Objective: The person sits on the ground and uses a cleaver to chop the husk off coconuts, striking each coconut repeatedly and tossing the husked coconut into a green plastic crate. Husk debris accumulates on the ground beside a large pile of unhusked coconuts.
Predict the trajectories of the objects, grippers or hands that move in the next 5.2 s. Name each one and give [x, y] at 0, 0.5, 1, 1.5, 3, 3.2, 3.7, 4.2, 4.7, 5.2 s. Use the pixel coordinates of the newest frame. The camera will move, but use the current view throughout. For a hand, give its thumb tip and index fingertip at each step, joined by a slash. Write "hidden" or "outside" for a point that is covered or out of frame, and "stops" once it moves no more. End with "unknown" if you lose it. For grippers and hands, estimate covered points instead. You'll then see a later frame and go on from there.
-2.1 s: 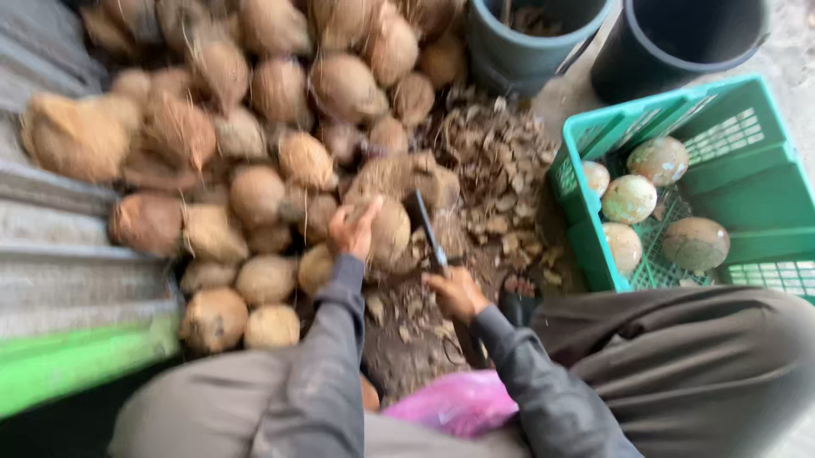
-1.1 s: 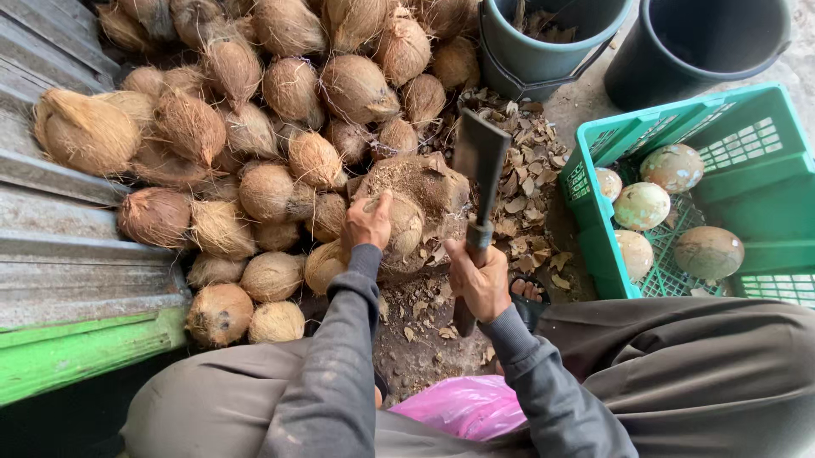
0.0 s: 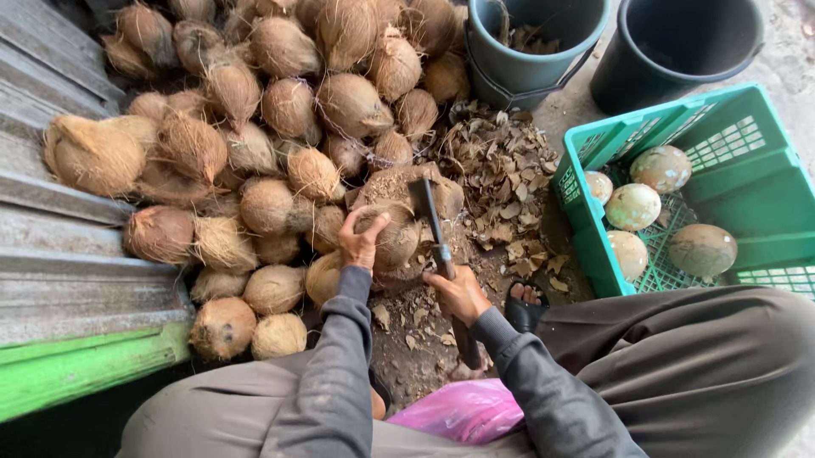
cleaver with dark handle: [441, 248] [451, 246] [446, 248] [451, 251] [474, 234] [445, 252] [454, 244] [438, 255] [435, 258] [452, 249]
left hand: [386, 213]/[368, 205] [374, 203]/[377, 211] [377, 204]/[376, 212] [380, 207]/[378, 213] [379, 207]/[380, 216] [382, 204]/[380, 209] [380, 208]/[378, 216] [383, 207]/[379, 213] [355, 213]/[350, 223] [387, 201]/[373, 206]
right hand: [426, 280]/[439, 290] [441, 269]/[442, 278] [435, 277]/[439, 289] [435, 271]/[438, 277] [447, 263]/[455, 276] [434, 277]/[440, 284] [432, 269]/[439, 284] [431, 273]/[446, 288] [424, 288]/[440, 297] [444, 276]/[450, 278]

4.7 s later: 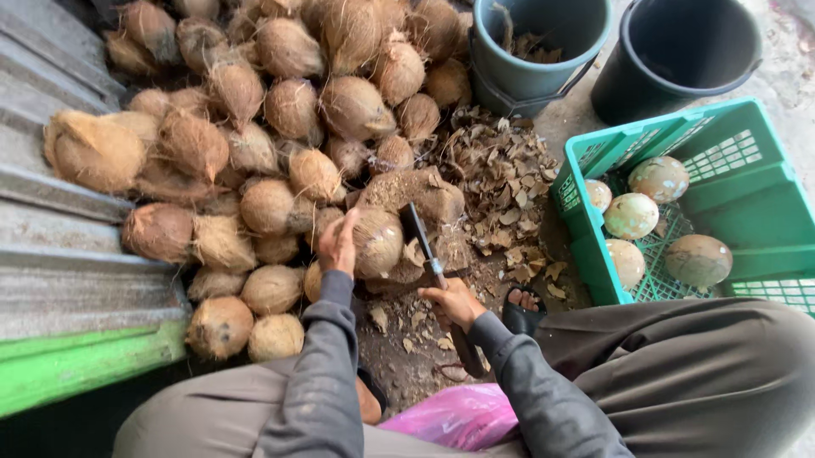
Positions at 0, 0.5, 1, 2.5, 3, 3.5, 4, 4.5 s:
cleaver with dark handle: [433, 262] [450, 253] [458, 239] [433, 246] [441, 248] [440, 257] [465, 235] [466, 243]
round brown coconut: [372, 243] [391, 234] [392, 235] [391, 236] [393, 237] [386, 239] [395, 238] [404, 233]
left hand: [354, 215]/[348, 225] [386, 204]/[372, 208] [379, 200]/[364, 207] [378, 207]/[362, 213] [380, 209]/[372, 216] [387, 218]/[364, 219] [372, 202]/[371, 208] [385, 203]/[378, 210]
right hand: [421, 292]/[437, 300] [442, 280]/[448, 282] [445, 268]/[449, 279] [420, 273]/[434, 288] [430, 270]/[436, 282] [428, 283]/[442, 292] [444, 263]/[457, 280] [447, 265]/[457, 280]

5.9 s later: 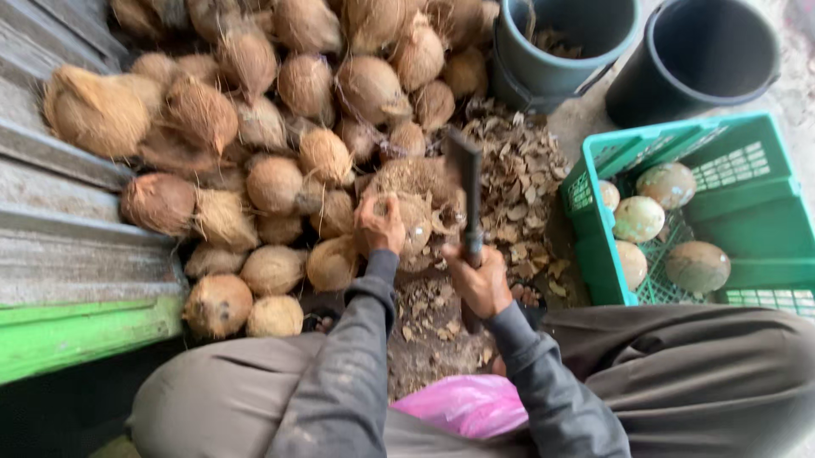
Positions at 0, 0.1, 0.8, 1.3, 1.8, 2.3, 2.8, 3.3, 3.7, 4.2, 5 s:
cleaver with dark handle: [474, 229] [476, 234] [468, 231] [466, 227] [443, 250] [443, 238] [497, 216] [452, 249] [477, 230] [442, 249] [448, 248]
round brown coconut: [402, 225] [403, 225] [402, 225] [400, 223] [378, 236] [373, 236] [393, 233] stops
left hand: [392, 192]/[382, 198] [391, 194]/[382, 201] [389, 195]/[380, 200] [400, 192]/[391, 196] [366, 214]/[345, 210] [361, 213]/[342, 208] [391, 212]/[365, 204] [404, 205]/[376, 196] [384, 198]/[367, 203] stops
right hand: [447, 259]/[452, 272] [444, 259]/[452, 276] [443, 257]/[449, 272] [448, 255]/[455, 262] [444, 274]/[450, 277] [439, 263]/[451, 269] [478, 239]/[483, 240] [439, 272]/[448, 281] [450, 258]/[454, 272] [434, 262]/[442, 278] [440, 268]/[443, 268]

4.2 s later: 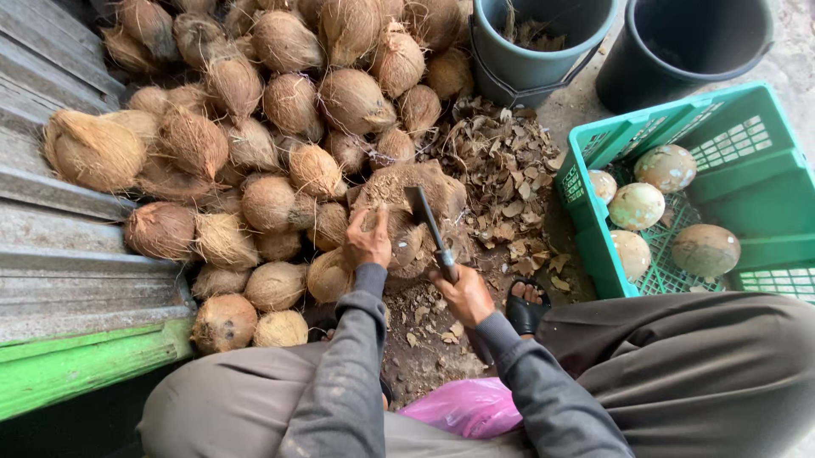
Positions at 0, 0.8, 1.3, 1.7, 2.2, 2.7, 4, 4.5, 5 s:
cleaver with dark handle: [442, 251] [449, 249] [451, 238] [445, 245] [442, 253] [458, 235] [449, 241] [428, 263] [478, 229]
round brown coconut: [396, 242] [394, 240] [397, 238] [392, 239] [392, 245] [389, 239] [391, 241] [370, 242] [394, 235]
left hand: [381, 207]/[369, 213] [383, 206]/[368, 211] [383, 208]/[369, 211] [374, 210]/[359, 218] [372, 207]/[367, 212] [375, 204]/[371, 208] [375, 208]/[371, 214] [347, 218]/[337, 230] [384, 204]/[373, 208]
right hand: [435, 265]/[444, 280] [443, 269]/[447, 269] [438, 261]/[448, 270] [435, 270]/[450, 284] [434, 273]/[443, 288] [437, 265]/[441, 277] [430, 269]/[438, 280] [424, 293]/[436, 302] [452, 263]/[459, 279]

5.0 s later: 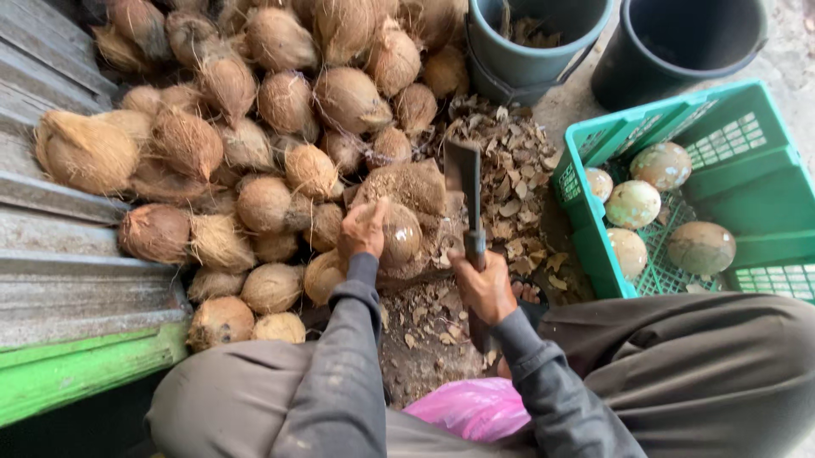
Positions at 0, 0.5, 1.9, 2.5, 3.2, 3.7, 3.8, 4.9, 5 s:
cleaver with dark handle: [475, 229] [454, 248] [440, 254] [444, 251] [455, 233] [443, 250] [448, 245] [473, 228] [474, 226]
left hand: [381, 204]/[369, 208] [374, 202]/[368, 212] [373, 206]/[363, 215] [382, 208]/[364, 219] [380, 212]/[361, 213] [384, 217]/[362, 218] [382, 213]/[359, 213] [366, 213]/[346, 214] [356, 213]/[341, 227]
right hand: [449, 263]/[456, 279] [435, 268]/[439, 280] [434, 281]/[437, 292] [434, 284]/[447, 295] [439, 262]/[453, 280] [437, 268]/[444, 278] [440, 269]/[450, 280] [456, 251]/[464, 261] [455, 252]/[466, 264]

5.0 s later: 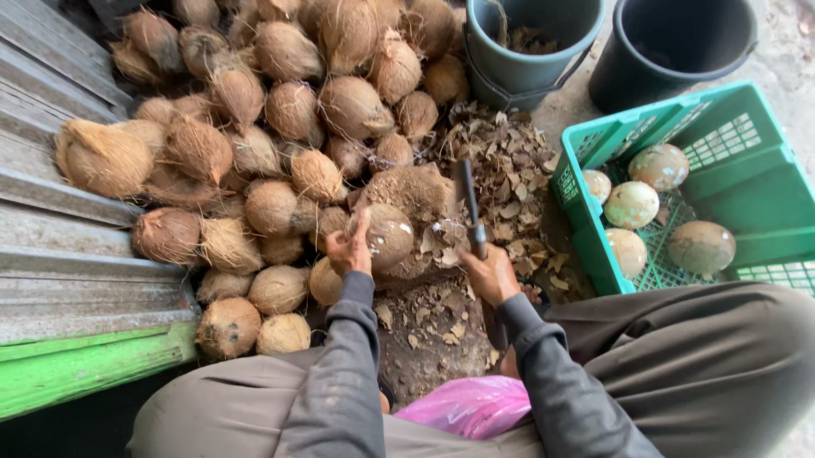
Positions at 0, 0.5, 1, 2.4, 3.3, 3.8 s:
cleaver with dark handle: [476, 229] [480, 220] [449, 257] [447, 254] [459, 240] [462, 239]
round brown coconut: [382, 235] [381, 236] [397, 239] stops
left hand: [360, 217]/[346, 231] [363, 216]/[352, 230] [381, 203]/[378, 211] [381, 206]/[377, 219] stops
right hand: [458, 254]/[469, 267] [473, 245]/[479, 248] [443, 279]/[450, 283] [437, 272]/[441, 279] [441, 265]/[450, 276] [446, 264]/[454, 276]

